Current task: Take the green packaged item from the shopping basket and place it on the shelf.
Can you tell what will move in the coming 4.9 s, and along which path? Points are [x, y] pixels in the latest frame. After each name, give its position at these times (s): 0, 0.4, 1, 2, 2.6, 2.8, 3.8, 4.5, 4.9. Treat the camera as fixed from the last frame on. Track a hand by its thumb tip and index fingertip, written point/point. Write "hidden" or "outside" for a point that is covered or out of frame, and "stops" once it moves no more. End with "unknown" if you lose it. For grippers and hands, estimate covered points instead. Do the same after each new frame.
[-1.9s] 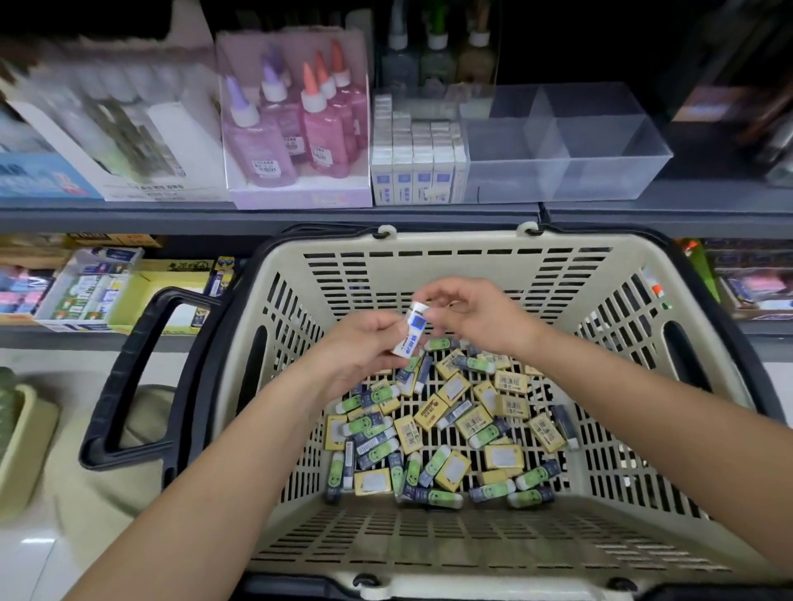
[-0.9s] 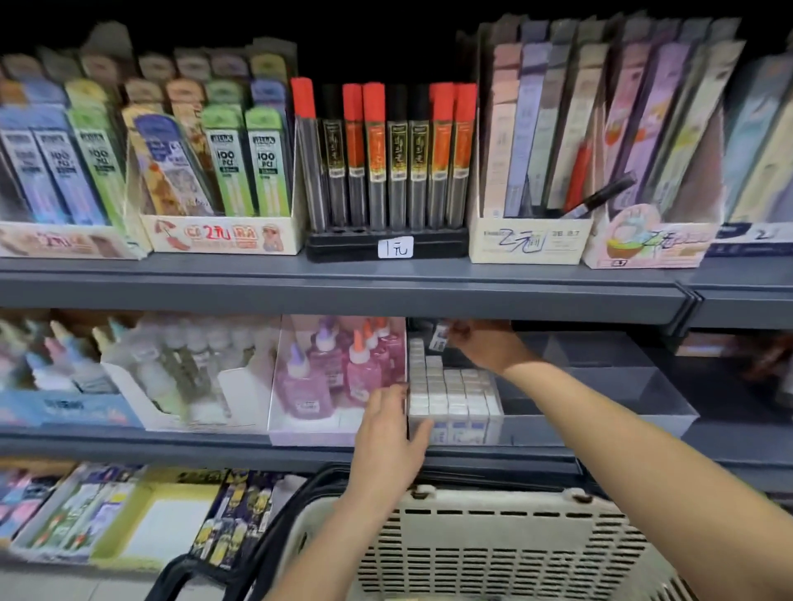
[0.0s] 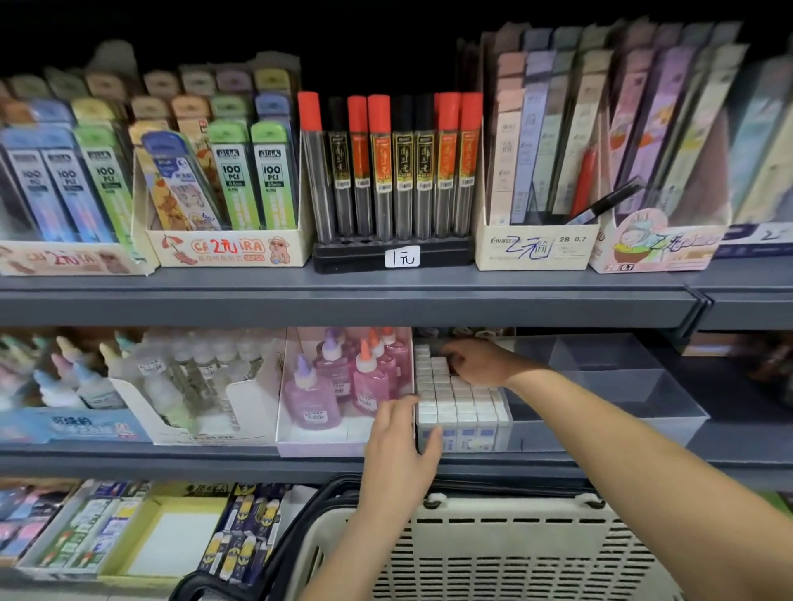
green and navy eraser: hidden hidden hidden hidden hidden hidden outside outside [524, 573]
green and navy eraser: hidden hidden hidden outside outside outside outside outside [480, 526]
green and navy eraser: hidden hidden hidden outside outside outside outside outside [458, 526]
left hand: [442, 424]/[423, 391] [435, 440]/[422, 408] outside outside outside outside outside outside [495, 539]/[497, 516]
right hand: [455, 359]/[433, 350] [480, 379]/[454, 342] outside outside outside outside outside outside [532, 563]/[532, 557]

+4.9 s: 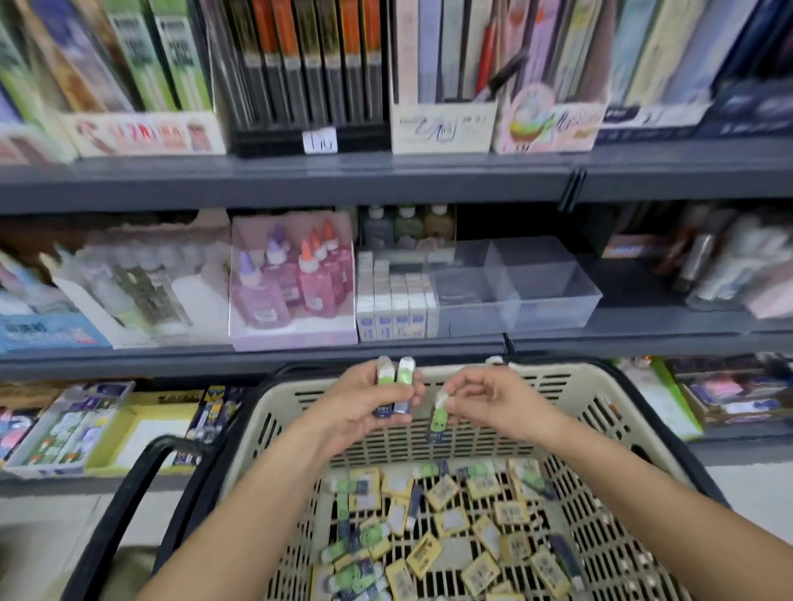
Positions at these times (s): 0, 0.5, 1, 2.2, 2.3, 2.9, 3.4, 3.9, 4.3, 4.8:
green and navy eraser: [439, 416] [457, 292] [444, 315] stops
green and navy eraser: [404, 384] [392, 325] [401, 324] [401, 324] [410, 322] [450, 285] [442, 305] [441, 301] stops
green and navy eraser: [385, 385] [375, 325] [383, 324] [384, 319] [390, 319] [406, 306] [403, 309] [434, 296] [443, 282] [439, 292]
left hand: [415, 392]/[418, 376] [402, 329]/[398, 318] [412, 329]/[403, 323] [411, 323]/[405, 321] [415, 318]/[413, 316] [418, 315]/[426, 309] [400, 312]/[408, 306] [404, 298]/[409, 287] [376, 317]/[355, 290] [364, 313]/[352, 290]
right hand: [443, 405]/[442, 400] [456, 285]/[457, 284] [447, 294]/[437, 304] [440, 292]/[439, 296] [441, 292]/[440, 296] [457, 261]/[453, 261] [442, 287]/[438, 296] [441, 274]/[439, 273] [444, 278]/[438, 280] [443, 284]/[439, 295]

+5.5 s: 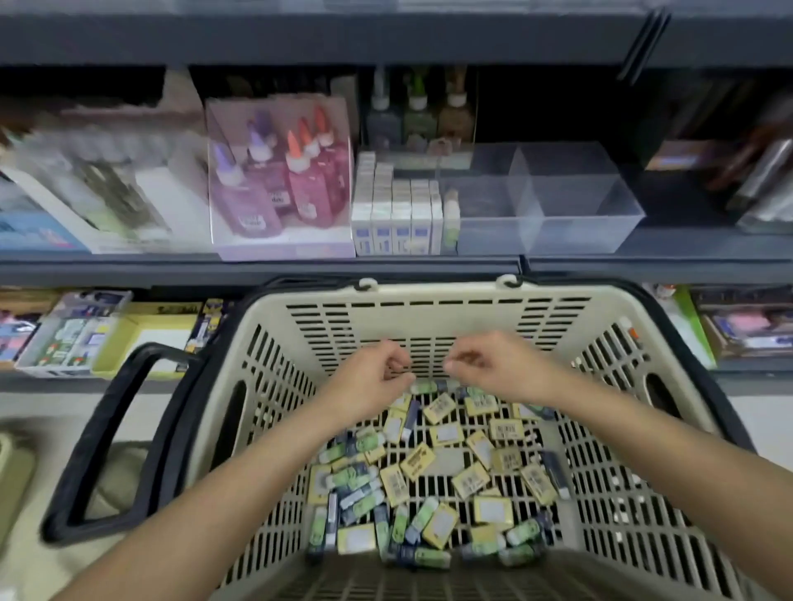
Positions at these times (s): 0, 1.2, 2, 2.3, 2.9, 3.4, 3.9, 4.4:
green and navy eraser: hidden [435, 401] [426, 387] [423, 381] [467, 266] [461, 177] [450, 195] hidden
green and navy eraser: hidden [426, 390] [411, 389] [413, 396] [429, 279] [399, 224] [416, 220] [462, 209]
green and navy eraser: hidden [347, 381] [379, 389] [395, 389] [400, 274] [371, 221] [386, 218] [405, 217]
left hand: [414, 373]/[412, 361] [329, 403]/[339, 376] [384, 384]/[384, 385] [416, 374]/[418, 370] [428, 273]/[434, 257] [396, 217]/[396, 198] [414, 217]/[415, 202] [431, 215]/[434, 211]
right hand: [439, 368]/[440, 377] [440, 400]/[443, 391] [415, 399]/[431, 409] [410, 399]/[417, 390] [471, 262]/[473, 262] [462, 170]/[458, 171] [462, 193]/[457, 195] [468, 183]/[464, 185]

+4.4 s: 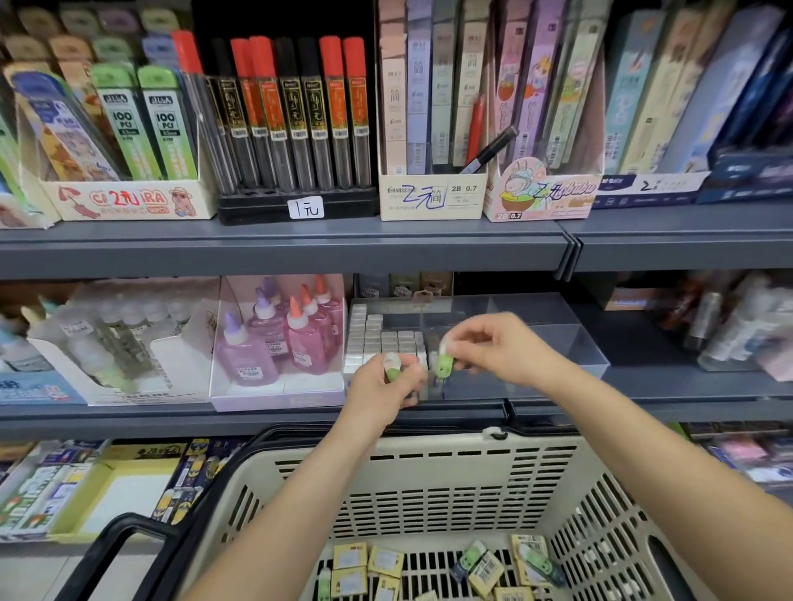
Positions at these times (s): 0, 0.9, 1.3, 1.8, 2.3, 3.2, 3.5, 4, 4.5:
green and navy eraser: [444, 366] [452, 325] [450, 378] stops
green and navy eraser: [393, 371] [391, 372] [410, 370] [441, 374] [450, 362] [447, 361] hidden hidden hidden
left hand: [416, 369]/[419, 365] [398, 376]/[398, 367] [414, 377]/[415, 363] [443, 384]/[443, 368] [367, 366]/[362, 350] [364, 444]/[364, 423] [373, 566]/[369, 552] outside outside
right hand: [447, 341]/[444, 343] [458, 314]/[452, 315] [451, 355]/[446, 366] [450, 348]/[441, 350] [443, 352]/[442, 352] [463, 385]/[455, 374] outside/[408, 591] outside outside

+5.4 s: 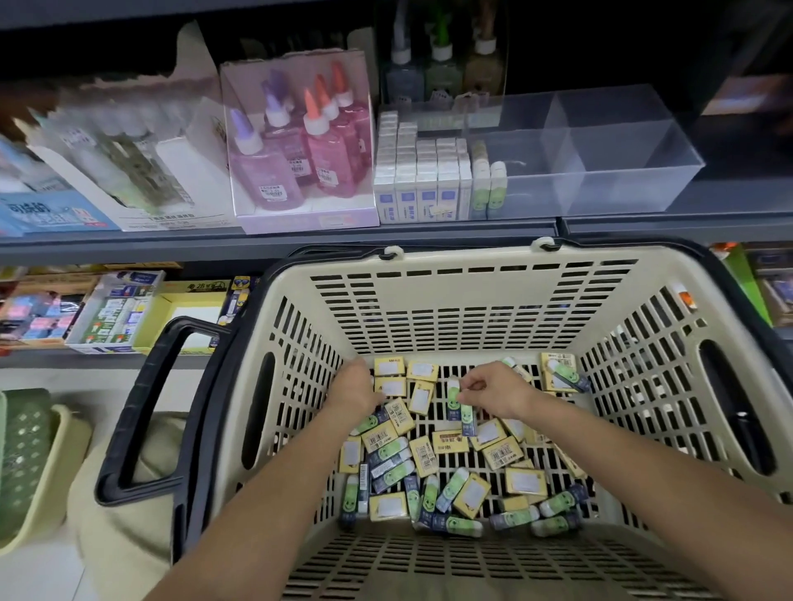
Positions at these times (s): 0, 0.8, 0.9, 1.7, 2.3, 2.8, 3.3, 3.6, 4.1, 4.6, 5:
green and navy eraser: hidden hidden hidden [412, 470] [424, 415] [433, 398] [452, 354] [505, 219] [498, 168] [496, 167] hidden
green and navy eraser: hidden hidden hidden [410, 458] [420, 402] [423, 388] [438, 343] [446, 279] [422, 180] [446, 185] [487, 185]
green and navy eraser: hidden hidden hidden [407, 447] [416, 388] [415, 377] [426, 334] [430, 272] [405, 175] [429, 180] [470, 176]
green and navy eraser: [467, 415] [429, 398] [428, 402] [374, 387] hidden hidden hidden hidden hidden hidden hidden
green and navy eraser: [454, 399] [416, 393] [417, 399] [363, 383] hidden hidden hidden hidden hidden hidden hidden
left hand: [381, 396]/[369, 375] [424, 366]/[447, 386] [426, 360]/[450, 384] [391, 371]/[383, 370] [417, 353]/[438, 394] [437, 377]/[443, 375] [452, 347]/[453, 332] [462, 287]/[452, 280] [432, 175]/[414, 172] [457, 178]/[435, 176] [505, 175]/[482, 172]
right hand: [455, 395]/[458, 395] [424, 380]/[434, 373] [419, 375]/[427, 373] [413, 473]/[405, 430] [417, 426]/[401, 372] [436, 377]/[437, 370] [462, 339]/[463, 334] [521, 197]/[524, 194] [498, 153]/[498, 155] [501, 136]/[500, 142] [490, 146]/[478, 149]

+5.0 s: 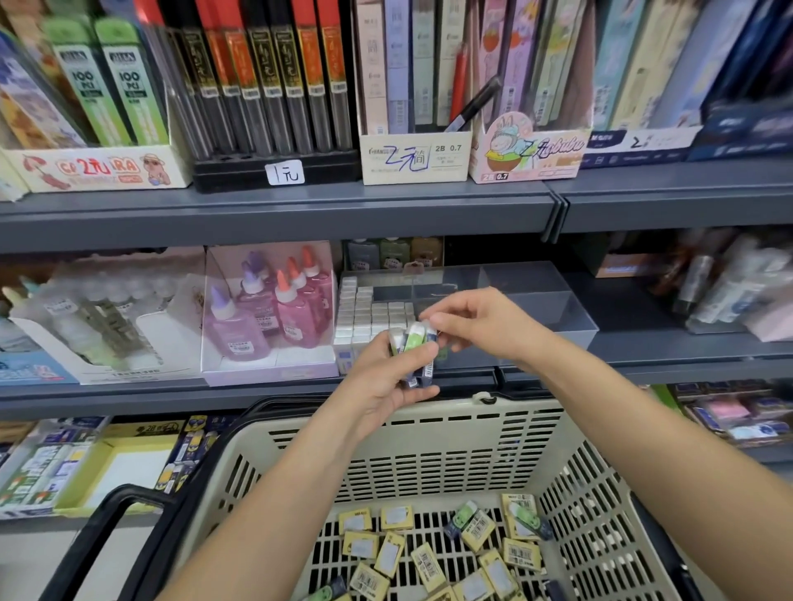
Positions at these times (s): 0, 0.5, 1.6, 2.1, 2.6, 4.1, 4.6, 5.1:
green and navy eraser: [429, 352] [451, 295] hidden hidden hidden hidden hidden hidden
green and navy eraser: [414, 344] [381, 347] [416, 348] [438, 292] [437, 308] [437, 310] [437, 310] hidden
green and navy eraser: hidden hidden [402, 349] [382, 354] [386, 354] [460, 313] [455, 345] [455, 347]
green and navy eraser: hidden hidden hidden [371, 355] [376, 355] [399, 352] [396, 351] [443, 334]
green and navy eraser: hidden [362, 344] [391, 349] [362, 351] [365, 351] [384, 344] [382, 349] [409, 342]
left hand: [441, 347]/[424, 338] [400, 342]/[383, 344] [438, 352]/[415, 345] [391, 352]/[380, 349] [394, 353]/[384, 349] [408, 347]/[400, 342] [410, 357]/[400, 345] [428, 338]/[427, 334]
right hand: [429, 321]/[419, 323] [463, 289]/[450, 279] [420, 331]/[419, 335] [444, 280]/[443, 280] [439, 299]/[442, 298] [468, 296]/[466, 293] [454, 317]/[448, 329] [447, 311]/[448, 314]

